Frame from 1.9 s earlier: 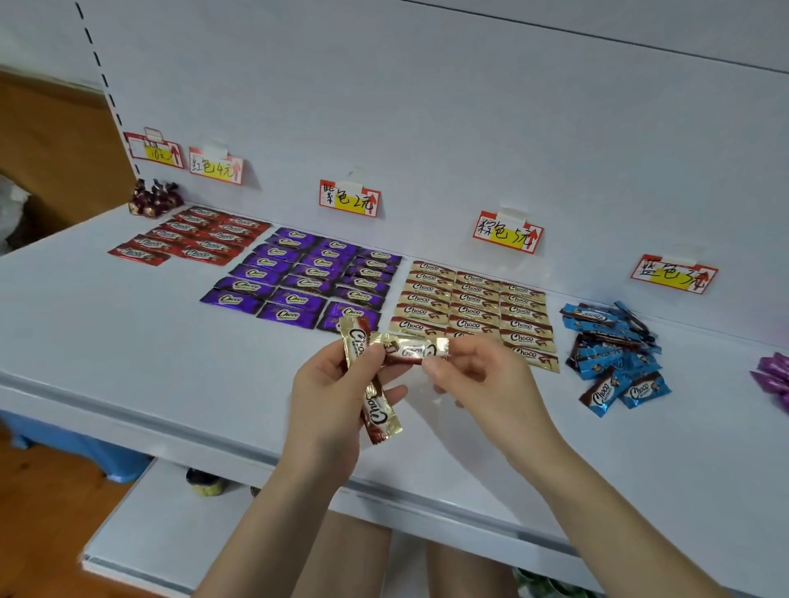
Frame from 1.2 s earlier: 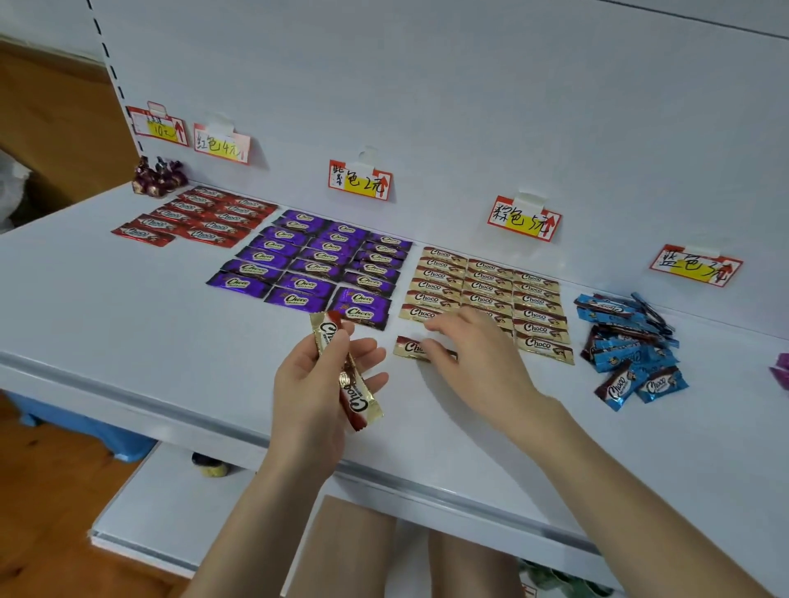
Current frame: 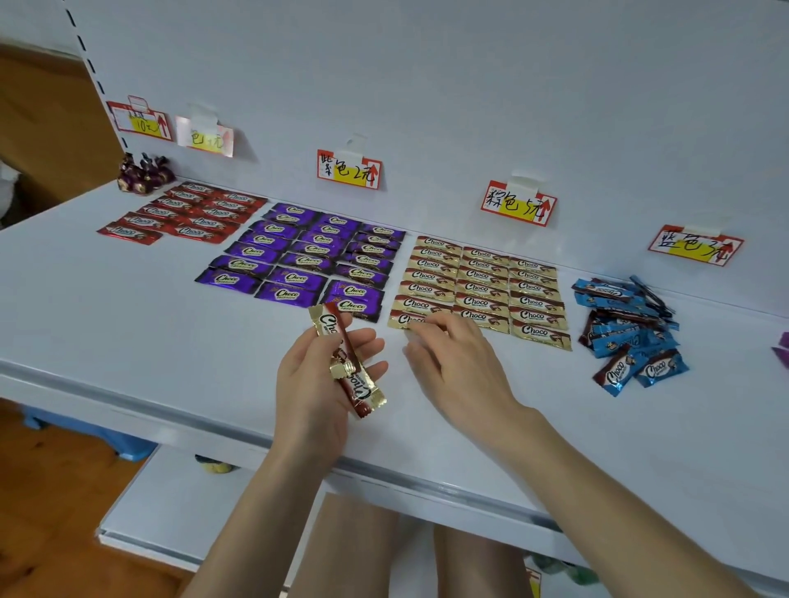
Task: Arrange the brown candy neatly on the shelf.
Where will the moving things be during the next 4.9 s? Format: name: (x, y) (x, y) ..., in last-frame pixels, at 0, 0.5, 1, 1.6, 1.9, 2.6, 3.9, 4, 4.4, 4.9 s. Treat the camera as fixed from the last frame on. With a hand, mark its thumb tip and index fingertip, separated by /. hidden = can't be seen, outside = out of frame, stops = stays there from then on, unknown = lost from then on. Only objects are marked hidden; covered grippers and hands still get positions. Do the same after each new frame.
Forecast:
cream and brown Choco candy: (334, 339) (451, 354) (445, 350) (484, 339) (492, 352) (476, 334) stops
cream and brown Choco candy: (360, 382) (407, 419) (429, 404) (420, 392) (404, 373) (403, 368) (555, 359) (546, 370) (549, 359) (543, 351)
left hand: (332, 326)/(352, 314) (451, 352)/(451, 357) (440, 340)/(460, 342) (428, 352)/(438, 329) (403, 333)/(407, 323) (392, 329)/(391, 326) (499, 394)/(485, 367) stops
right hand: (413, 335)/(406, 323) (454, 320)/(455, 309) (500, 334)/(498, 330) (487, 330)/(482, 330) (503, 339)/(495, 337) (473, 353)/(466, 342) (562, 347)/(549, 342) (550, 355)/(537, 349) (546, 372)/(537, 365) (538, 366)/(527, 354)

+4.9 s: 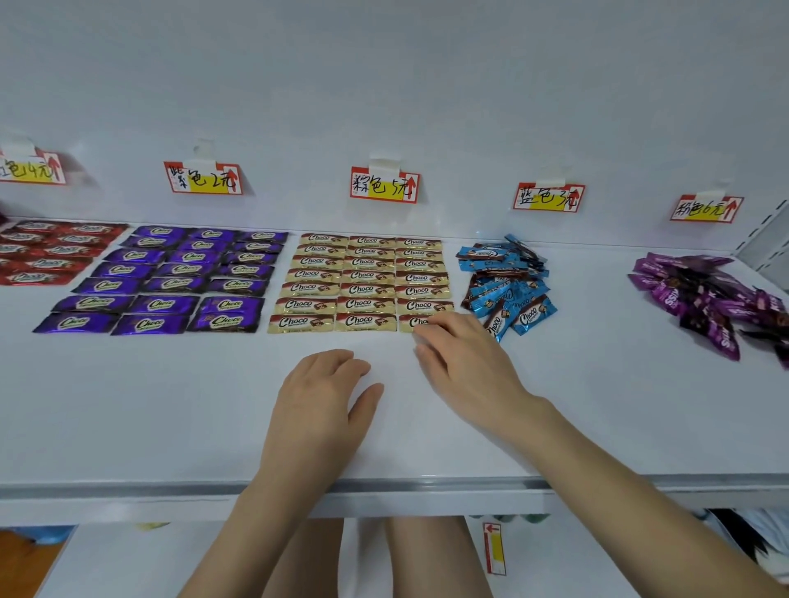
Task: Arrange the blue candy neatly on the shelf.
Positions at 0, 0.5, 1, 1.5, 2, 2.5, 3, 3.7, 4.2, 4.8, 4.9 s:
pile of blue Choco candies: (507, 285) (507, 285) (507, 285) (516, 275) (536, 304) (591, 353) (572, 361) stops
bunch of blue Choco candies: hidden hidden hidden hidden hidden hidden (563, 311) (543, 274) (487, 284) (479, 286) (477, 286)
blue Choco candy: hidden hidden hidden hidden hidden hidden (665, 330) (631, 265) (547, 237) (503, 266) (501, 268)
left hand: (376, 374)/(368, 350) (374, 376)/(366, 357) (476, 339)/(465, 310) (547, 308)/(505, 258) (578, 324)/(527, 270) (614, 374)/(560, 313) (580, 329)/(563, 317) (564, 258)/(546, 252) (511, 262)/(477, 256) (505, 263)/(464, 263) (502, 261)/(462, 261)
right hand: (419, 339)/(412, 329) (427, 334)/(419, 323) (612, 340)/(599, 330) (520, 236)/(509, 242) (508, 273)/(492, 282) (607, 318)/(585, 304) (660, 327)/(643, 321) (618, 278)/(630, 252) (542, 239)/(547, 229) (495, 265)/(482, 253) (494, 260)/(483, 240)

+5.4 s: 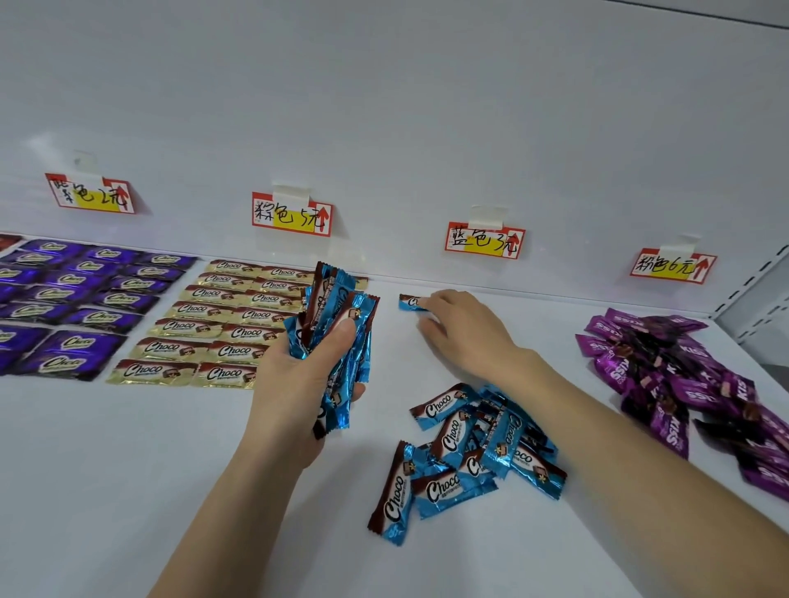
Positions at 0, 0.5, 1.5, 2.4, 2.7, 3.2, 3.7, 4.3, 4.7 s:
bunch of blue Choco candies: (333, 343) (327, 342) (361, 345) (466, 394) (411, 380) (401, 358) (385, 343) (377, 314) (357, 314)
blue Choco candy: (422, 305) (409, 289) stops
blue Choco candy: hidden hidden hidden (535, 392) (524, 382) (486, 367) (483, 339) (475, 306) (461, 296)
left hand: (350, 312)/(332, 312) (342, 311)/(328, 311) (376, 327)/(359, 317) (498, 376)/(480, 347) (428, 350)/(416, 335) (413, 336)/(398, 326) (394, 318)/(376, 313) (388, 293)/(370, 283) (366, 292)/(347, 287)
right hand: (423, 313)/(419, 301) (408, 301)/(412, 313) (427, 278)/(415, 273) (552, 391)/(557, 384) (544, 386)/(550, 369) (512, 345)/(502, 346) (486, 346)/(496, 332) (480, 304)/(491, 293) (463, 304)/(460, 303)

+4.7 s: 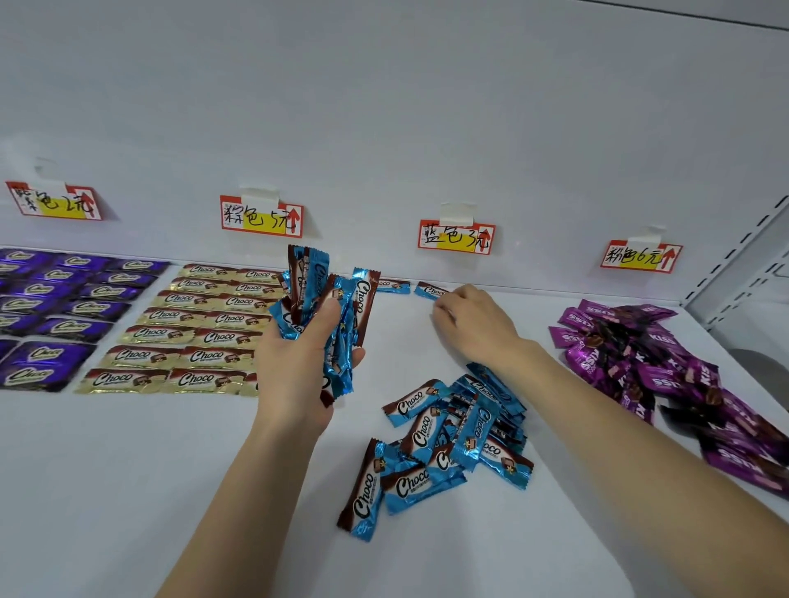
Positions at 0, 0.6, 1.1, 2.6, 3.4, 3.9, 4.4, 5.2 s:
bunch of blue Choco candies: (325, 316) (325, 319) (353, 323) (366, 344) (381, 355) (387, 428) (367, 426) (303, 379)
blue Choco candy: hidden hidden hidden hidden hidden (423, 359) (445, 341) (399, 320)
blue Choco candy: hidden hidden hidden hidden hidden (385, 354) (370, 355) (303, 331)
left hand: (333, 293)/(316, 288) (334, 294)/(315, 291) (363, 302)/(345, 297) (383, 322)/(378, 315) (404, 333)/(389, 321) (419, 407)/(417, 375) (385, 386)/(386, 372) (308, 347)/(309, 348)
right hand: (437, 301)/(435, 299) (437, 294)/(437, 289) (440, 273)/(431, 286) (488, 299)/(484, 294) (491, 283)/(478, 284) (431, 345)/(444, 359) (477, 315)/(464, 326) (401, 302)/(403, 282)

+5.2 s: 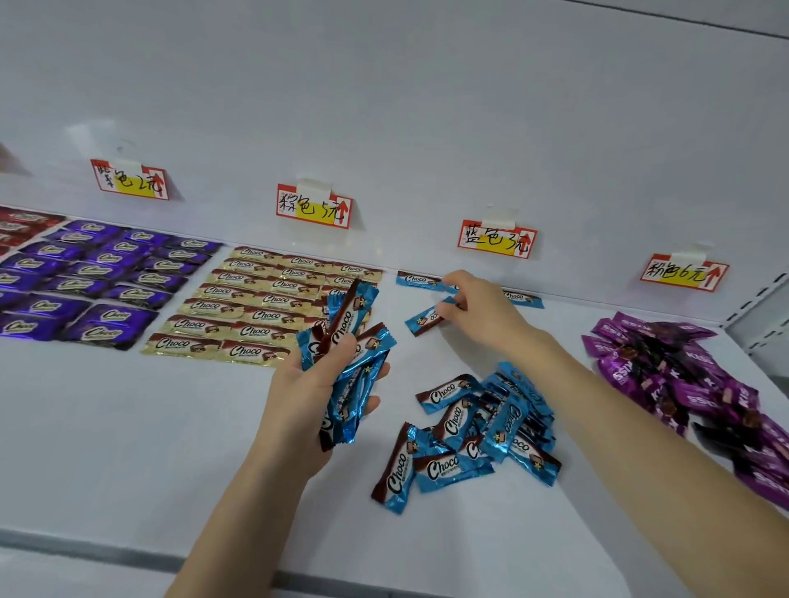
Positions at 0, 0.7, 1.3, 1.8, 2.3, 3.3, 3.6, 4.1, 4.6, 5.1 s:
bunch of blue Choco candies: (346, 359) (346, 359) (343, 359) (344, 359) (369, 381) (395, 351) (395, 352) (393, 350) (406, 356) (413, 382)
blue Choco candy: (433, 316) (438, 319) (418, 298) stops
blue Choco candy: (350, 314) (348, 314) (345, 315) (346, 314) (376, 329) (480, 318) (478, 313) (469, 300) (471, 302) (474, 304)
blue Choco candy: (367, 345) (368, 346) (367, 345) (367, 346) (393, 367) (415, 336) (415, 337) (414, 335) (435, 343) (472, 355)
left hand: (354, 329)/(353, 331) (352, 329)/(353, 331) (352, 330)/(353, 332) (352, 330)/(351, 333) (383, 348)/(384, 348) (409, 315)/(403, 313) (408, 318)/(403, 318) (406, 317)/(403, 315) (431, 325)/(423, 322) (447, 358)/(436, 351)
right hand: (438, 298)/(440, 280) (441, 315)/(437, 309) (412, 308)/(413, 306) (410, 306)/(411, 301) (384, 311)/(387, 307) (497, 304)/(507, 303) (473, 316)/(468, 302) (465, 305)/(459, 294) (453, 304)/(448, 318) (476, 368)/(484, 340)

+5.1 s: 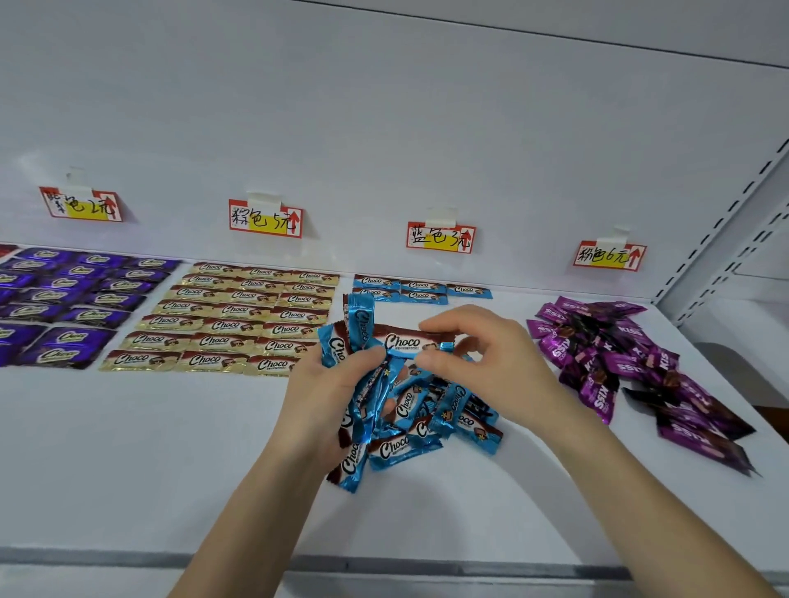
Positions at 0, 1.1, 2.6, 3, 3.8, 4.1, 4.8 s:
bunch of blue Choco candies: (359, 370) (388, 348) (389, 381) (380, 386) (355, 391) (300, 375) (284, 367)
blue Choco candy: (413, 342) (472, 303) stops
blue Choco candy: hidden hidden (400, 441) (420, 424) (456, 361) (401, 309) (369, 312)
left hand: (388, 345)/(379, 340) (405, 322)/(413, 327) (407, 366)/(432, 364) (409, 372)/(421, 362) (389, 371)/(389, 360) (315, 345)/(315, 343) (295, 332)/(289, 334)
right hand: (411, 350)/(414, 324) (469, 306)/(467, 305) (410, 448)/(405, 452) (434, 418)/(420, 421) (461, 358)/(453, 359) (405, 292)/(395, 291) (361, 318)/(364, 304)

